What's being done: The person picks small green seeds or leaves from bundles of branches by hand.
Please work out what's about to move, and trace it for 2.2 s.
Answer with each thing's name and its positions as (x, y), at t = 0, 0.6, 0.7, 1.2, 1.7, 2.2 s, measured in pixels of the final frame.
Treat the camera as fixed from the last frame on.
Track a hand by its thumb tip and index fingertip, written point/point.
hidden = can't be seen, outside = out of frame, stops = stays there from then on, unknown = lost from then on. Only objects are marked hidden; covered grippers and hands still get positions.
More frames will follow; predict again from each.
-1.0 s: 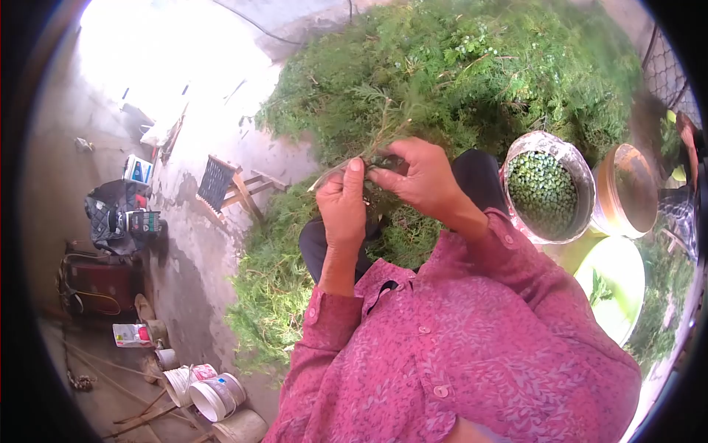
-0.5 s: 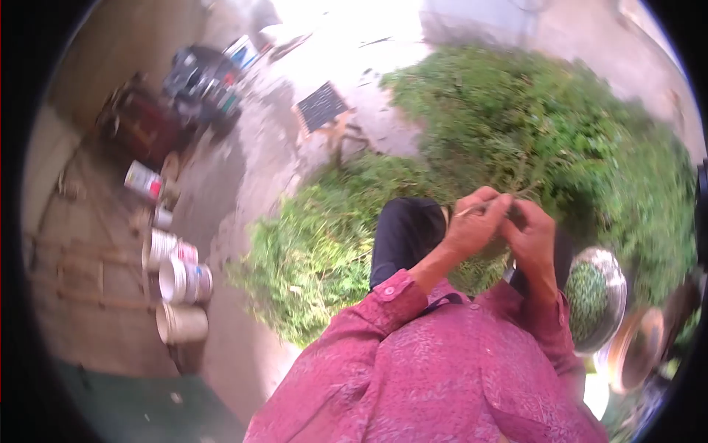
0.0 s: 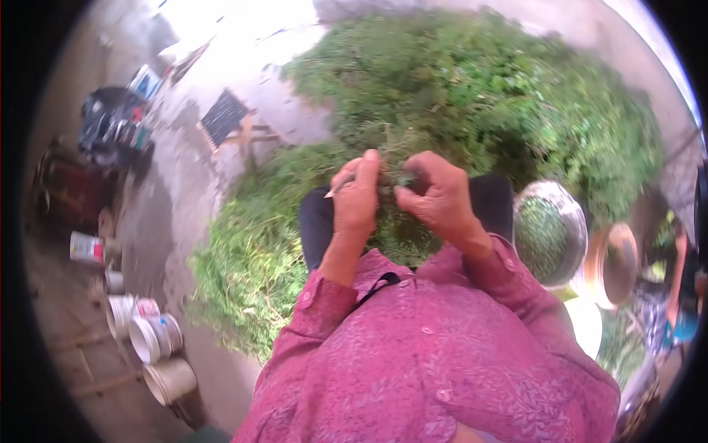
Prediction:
leafy cypress branch: (388, 184) (427, 176) (429, 176) (449, 181) (446, 187) (419, 184)
handful of small green seeds: (407, 179) (554, 197) (568, 208) hidden hidden hidden
left hand: (370, 156)/(379, 168) (404, 139)/(413, 148) (405, 139)/(414, 149) (429, 144)/(434, 158) (435, 156)/(434, 170) (396, 151)/(408, 160)
right hand: (405, 188)/(411, 171) (564, 189)/(556, 184) (575, 205)/(570, 200) (493, 195)/(495, 179) (449, 207)/(448, 202) (560, 209)/(562, 201)

